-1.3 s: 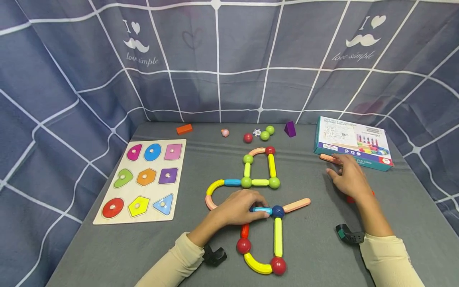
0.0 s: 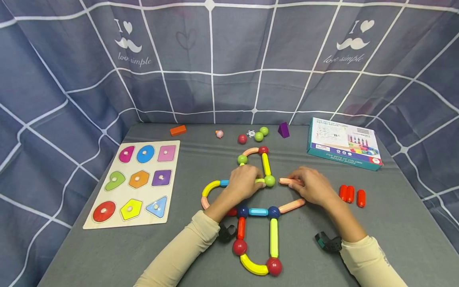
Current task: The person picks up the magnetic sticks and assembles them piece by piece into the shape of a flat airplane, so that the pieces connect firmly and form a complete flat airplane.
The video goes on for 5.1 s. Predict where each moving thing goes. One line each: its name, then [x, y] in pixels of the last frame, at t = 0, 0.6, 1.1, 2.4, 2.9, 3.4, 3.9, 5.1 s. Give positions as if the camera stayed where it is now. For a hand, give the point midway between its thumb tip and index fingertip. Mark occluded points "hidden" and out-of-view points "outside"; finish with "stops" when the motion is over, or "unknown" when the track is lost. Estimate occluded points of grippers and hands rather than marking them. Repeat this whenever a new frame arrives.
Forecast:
peach magnetic stick: [290, 182] [284, 184] [275, 186] [281, 189] stops
green magnetic ball: [259, 137] [259, 137] [259, 137] [259, 137] [259, 137] [261, 142] [286, 164] [297, 185]
left hand: [263, 184] [261, 186] [250, 186] [251, 188] [251, 189] [250, 188] [260, 184] [275, 209]
right hand: [289, 183] [282, 187] [275, 184] [291, 192] [268, 146] [260, 142] [285, 167] [296, 187]

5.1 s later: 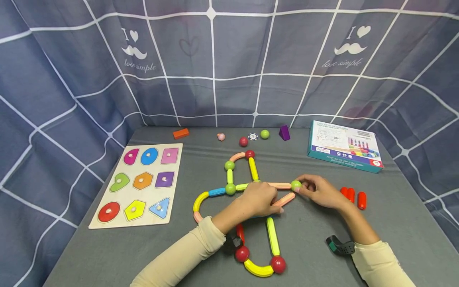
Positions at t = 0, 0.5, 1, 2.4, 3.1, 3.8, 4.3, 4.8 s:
magnetic stick airplane assembly: [253, 213] [254, 214] [252, 215] [233, 213] stops
green magnetic ball: [296, 186] [297, 189] [297, 190] [284, 195] stops
short red magnetic stick: [344, 193] [344, 193] [344, 193] [344, 193] [344, 191] [296, 185] [291, 186] [292, 186]
left hand: [275, 210] [273, 210] [225, 196] [198, 187] [280, 187] [281, 198] stops
right hand: [295, 188] [297, 191] [297, 193] [297, 189] [340, 191] [299, 179] [295, 182] [346, 187]

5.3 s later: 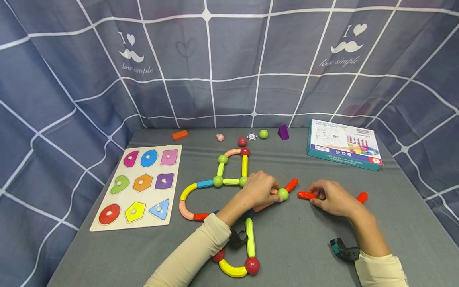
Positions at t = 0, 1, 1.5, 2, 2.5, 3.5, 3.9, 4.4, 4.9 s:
green magnetic ball: [263, 134] [263, 134] [266, 137] [275, 144] [299, 171] [303, 180] stops
short red magnetic stick: [307, 195] [297, 201] stops
short red magnetic stick: [362, 198] [362, 198] [362, 198] [362, 198] [362, 198] [362, 198] [360, 200] [342, 198] [311, 193]
right hand: [311, 199] [267, 141] [265, 139] [272, 145] [295, 173] [342, 180] [364, 198] [339, 194] [310, 191]

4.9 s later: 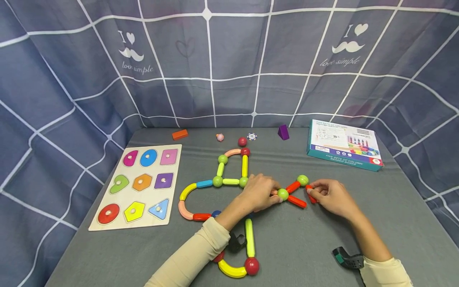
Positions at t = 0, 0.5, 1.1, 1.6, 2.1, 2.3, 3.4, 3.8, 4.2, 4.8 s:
red magnetic ball: [242, 142] [242, 142] [242, 142] [243, 143] [259, 145] [268, 143] [312, 208] stops
left hand: [281, 196] [281, 197] [281, 197] [281, 196] [282, 197] [281, 196] [284, 197] [284, 197] [284, 197] [248, 184]
right hand: [310, 192] [309, 185] [255, 138] [243, 143] [255, 146] [264, 146] [311, 212] [312, 195] [308, 196] [313, 196]

